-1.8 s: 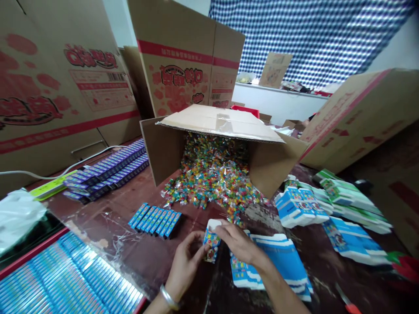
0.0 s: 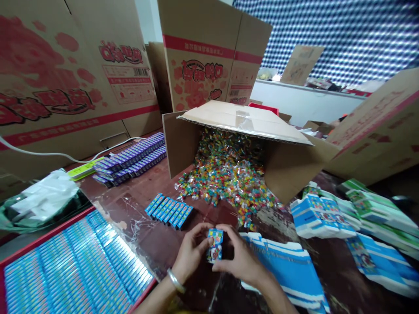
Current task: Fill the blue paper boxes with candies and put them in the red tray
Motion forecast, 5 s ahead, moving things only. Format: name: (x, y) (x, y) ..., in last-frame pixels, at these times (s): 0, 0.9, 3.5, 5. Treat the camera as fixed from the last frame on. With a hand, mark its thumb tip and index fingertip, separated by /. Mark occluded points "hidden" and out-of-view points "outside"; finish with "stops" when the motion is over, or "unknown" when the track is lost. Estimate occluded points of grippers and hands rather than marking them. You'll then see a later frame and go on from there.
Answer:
blue paper candy box: (215, 245) (188, 219) stops
blue paper candy box: hidden (246, 258) (231, 255) (223, 253)
left hand: (214, 240)/(214, 230) (222, 248)/(215, 221) (231, 258)/(226, 236) (222, 245)/(220, 234)
right hand: (217, 257)/(217, 230) (246, 243)/(243, 230) (232, 241)/(240, 232) (225, 273)/(223, 232)

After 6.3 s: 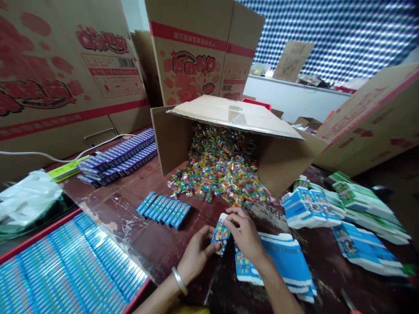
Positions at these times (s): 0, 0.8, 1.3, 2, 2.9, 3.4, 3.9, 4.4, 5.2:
blue paper candy box: (221, 234) (220, 245) (219, 245) (205, 232) (188, 219) stops
blue paper candy box: (243, 261) (243, 261) (243, 261) hidden (243, 252) (225, 236) (218, 234) (221, 237) (218, 245)
left hand: (222, 245)/(220, 239) (220, 241)/(213, 226) (219, 246)/(217, 226) (207, 229)/(202, 230) (241, 271)/(231, 238) (231, 243)/(233, 227) (221, 235)/(224, 232) (219, 238)/(216, 219) (218, 241)/(214, 228)
right hand: (228, 219)/(226, 224) (223, 228)/(225, 226) (222, 225)/(224, 230) (213, 255)/(218, 217) (241, 229)/(242, 232) (236, 233)/(229, 227) (226, 235)/(228, 228) (226, 230)/(227, 220) (223, 228)/(225, 230)

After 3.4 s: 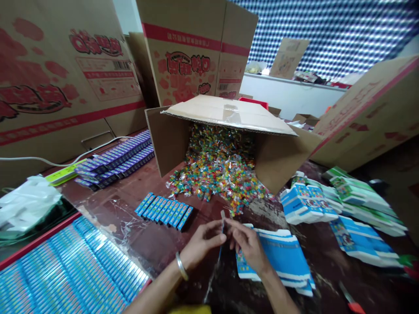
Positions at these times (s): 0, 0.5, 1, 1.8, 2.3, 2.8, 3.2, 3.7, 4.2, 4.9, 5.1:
blue paper candy box: (223, 234) (216, 232) (219, 235) (215, 242) (215, 246) (210, 257) (214, 240) (217, 233) (218, 231) (218, 240) (220, 241)
small clear candy packet: hidden hidden hidden hidden hidden hidden (233, 209) (225, 222) hidden hidden hidden
left hand: (228, 240)/(231, 224) (219, 232)/(222, 230) (217, 235)/(214, 217) (216, 239)/(212, 226) (214, 238)/(214, 223) (212, 245)/(208, 234) (209, 248)/(207, 241) (217, 243)/(217, 235) (220, 238)/(215, 219) (219, 240)/(215, 222) (219, 243)/(218, 221)
right hand: (234, 230)/(227, 224) (223, 233)/(226, 226) (224, 228)/(225, 218) (221, 226)/(223, 227) (219, 239)/(219, 228) (223, 247)/(223, 218) (235, 212)/(235, 213) (230, 216)/(230, 221) (223, 226)/(221, 219) (221, 226)/(223, 226) (223, 224)/(225, 228)

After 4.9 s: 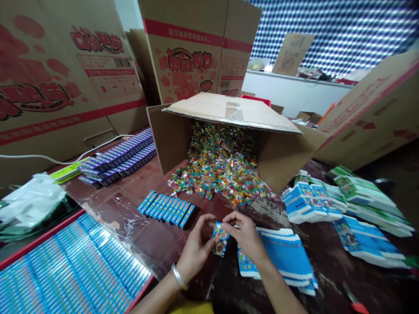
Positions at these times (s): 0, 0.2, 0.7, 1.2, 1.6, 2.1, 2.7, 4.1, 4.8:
blue paper candy box: (221, 239) (222, 240) (218, 235) (194, 210) (191, 217) stops
blue paper candy box: (245, 259) (245, 259) (245, 259) (245, 259) (247, 251) (232, 232) (224, 230) (223, 242) (222, 246)
left hand: (221, 239)/(217, 221) (222, 241)/(220, 220) (217, 232)/(214, 225) (201, 215)/(196, 207) (245, 271)/(234, 234) (238, 244)/(237, 223) (226, 231)/(227, 230) (222, 239)/(221, 222) (221, 235)/(214, 231)
right hand: (223, 224)/(225, 224) (225, 222)/(228, 226) (217, 253)/(219, 220) (249, 228)/(245, 222) (243, 229)/(243, 230) (239, 226)/(234, 220) (230, 231)/(232, 231) (227, 223)/(229, 226) (239, 213)/(239, 213)

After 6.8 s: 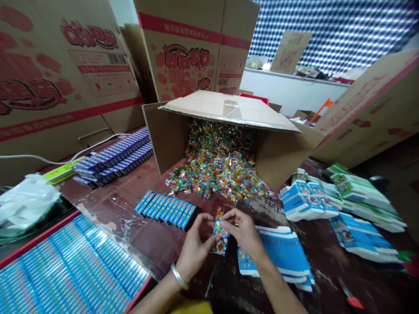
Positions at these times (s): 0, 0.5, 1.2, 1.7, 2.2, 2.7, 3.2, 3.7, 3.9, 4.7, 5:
blue paper candy box: (221, 236) (217, 234) (199, 213) (195, 219) stops
blue paper candy box: (246, 250) (246, 250) (246, 250) (246, 250) (248, 244) (229, 235) (222, 233) (225, 240) (226, 242) (224, 245) (219, 248)
left hand: (221, 237)/(215, 223) (217, 233)/(215, 219) (203, 217)/(204, 209) (237, 256)/(231, 226) (245, 262)/(237, 230) (235, 245)/(235, 227) (225, 232)/(225, 229) (226, 240)/(224, 227) (226, 239)/(223, 226) (224, 243)/(221, 221) (220, 242)/(218, 231)
right hand: (222, 222)/(225, 221) (219, 245)/(219, 220) (225, 238)/(234, 203) (246, 232)/(242, 222) (244, 223)/(245, 226) (235, 239)/(232, 226) (228, 231)/(232, 236) (229, 230)/(227, 224) (229, 229)/(229, 229) (227, 222)/(230, 228) (228, 227)/(225, 231)

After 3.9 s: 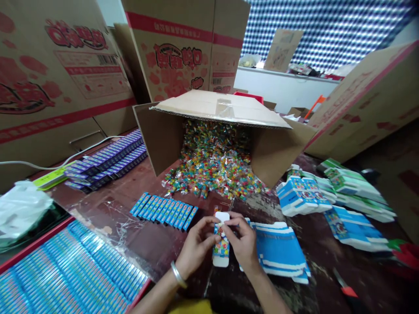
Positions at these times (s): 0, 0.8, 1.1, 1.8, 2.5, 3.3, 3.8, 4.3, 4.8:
blue paper candy box: (221, 240) (219, 243) (215, 247) (201, 224) (217, 231) (218, 237) (217, 238) (212, 240) (197, 214)
left hand: (222, 237)/(220, 225) (221, 242)/(217, 220) (217, 240)/(215, 230) (200, 235)/(199, 223) (217, 238)/(216, 223) (219, 237)/(213, 223) (216, 238)/(213, 221) (212, 236)/(213, 223) (204, 216)/(205, 202)
right hand: (226, 227)/(226, 227) (223, 221)/(227, 226) (224, 225)/(222, 230) (227, 205)/(227, 203) (225, 215)/(220, 210) (225, 223)/(225, 220) (220, 221)/(222, 223) (223, 226)/(219, 225) (245, 219)/(241, 217)

